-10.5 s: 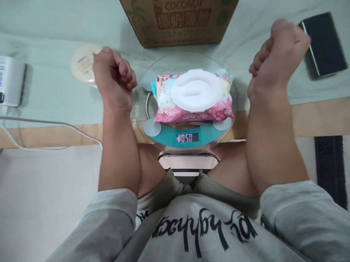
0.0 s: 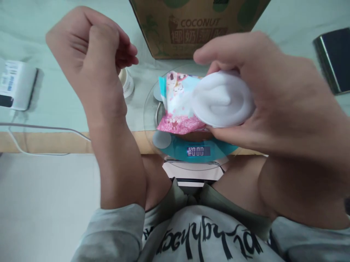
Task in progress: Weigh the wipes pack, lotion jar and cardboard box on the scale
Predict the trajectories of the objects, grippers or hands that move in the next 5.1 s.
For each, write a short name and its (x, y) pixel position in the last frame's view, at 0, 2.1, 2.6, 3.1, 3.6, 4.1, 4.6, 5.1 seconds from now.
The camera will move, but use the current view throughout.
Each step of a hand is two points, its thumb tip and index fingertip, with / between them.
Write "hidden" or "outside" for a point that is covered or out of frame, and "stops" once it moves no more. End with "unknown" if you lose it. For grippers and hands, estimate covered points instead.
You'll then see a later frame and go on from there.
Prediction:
pink wet wipes pack with white lid: (201, 102) (220, 93) (293, 73) (315, 75) stops
Dove lotion jar with cream lid: (125, 82) (125, 82) (125, 82) (113, 75) (216, 102) (210, 105) stops
right hand: (207, 119)/(186, 67) (224, 100)/(232, 33) (277, 87)/(317, 39) (266, 72)/(279, 51) (255, 83)/(257, 61) (263, 77)/(261, 70) (259, 74)/(258, 72) (255, 77)/(254, 77)

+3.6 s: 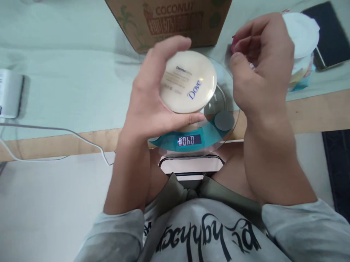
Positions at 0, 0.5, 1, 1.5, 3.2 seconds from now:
Dove lotion jar with cream lid: (188, 82) (191, 91) (191, 91) (191, 91) hidden
left hand: (207, 131)/(192, 44) (87, 32)/(77, 34) (113, 52)/(100, 43) (114, 72)/(109, 76) unknown
right hand: (234, 66)/(232, 43) (240, 58)/(237, 51) (236, 55)/(235, 53) (233, 59)/(231, 58) (212, 36)/(215, 6)

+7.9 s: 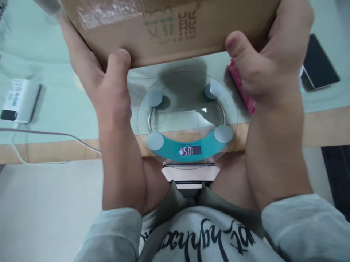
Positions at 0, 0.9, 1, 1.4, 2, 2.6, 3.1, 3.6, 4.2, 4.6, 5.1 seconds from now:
pink wet wipes pack with white lid: (243, 91) (243, 91) (243, 91) (268, 77) (193, 99) (189, 111) (189, 111) (189, 111) (189, 111) (189, 111) (186, 111)
coconut-print cardboard box: (175, 25) (176, 37) stops
left hand: (113, 57)/outside (136, 57)/(140, 53) (133, 58)/(140, 62) (133, 64)/(140, 67) (110, 61)/(113, 65) (121, 79)/(100, 94) (124, 76)/(99, 92) (129, 75)/(105, 92) (116, 70)/(106, 88) (112, 61)/(103, 82) (110, 60)/(105, 85)
right hand: (225, 26)/outside (261, 28)/outside (273, 43)/outside (256, 92)/(280, 48) (202, 118)/(178, 82) (286, 55)/(287, 64) (285, 50)/(288, 59) (286, 43)/(287, 60) unknown

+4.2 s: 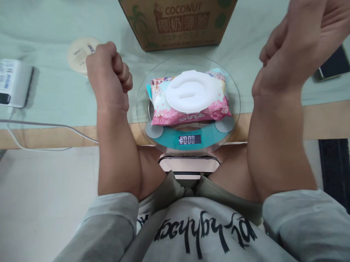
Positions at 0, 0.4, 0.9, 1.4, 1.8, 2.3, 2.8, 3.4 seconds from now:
pink wet wipes pack with white lid: (189, 98) (189, 98) (186, 98) (283, 57) (270, 65) stops
Dove lotion jar with cream lid: (84, 56) (84, 56) (84, 56) (84, 56) (91, 57) (133, 49) (194, 95) (190, 97)
left hand: (111, 50)/(100, 69) (107, 39)/(98, 64) (104, 36)/(100, 66) (60, 48)/(32, 42) (110, 62)/(49, 33) (150, 107)/(82, 12) (206, 131)/(206, 71) (94, 64)/(87, 93)

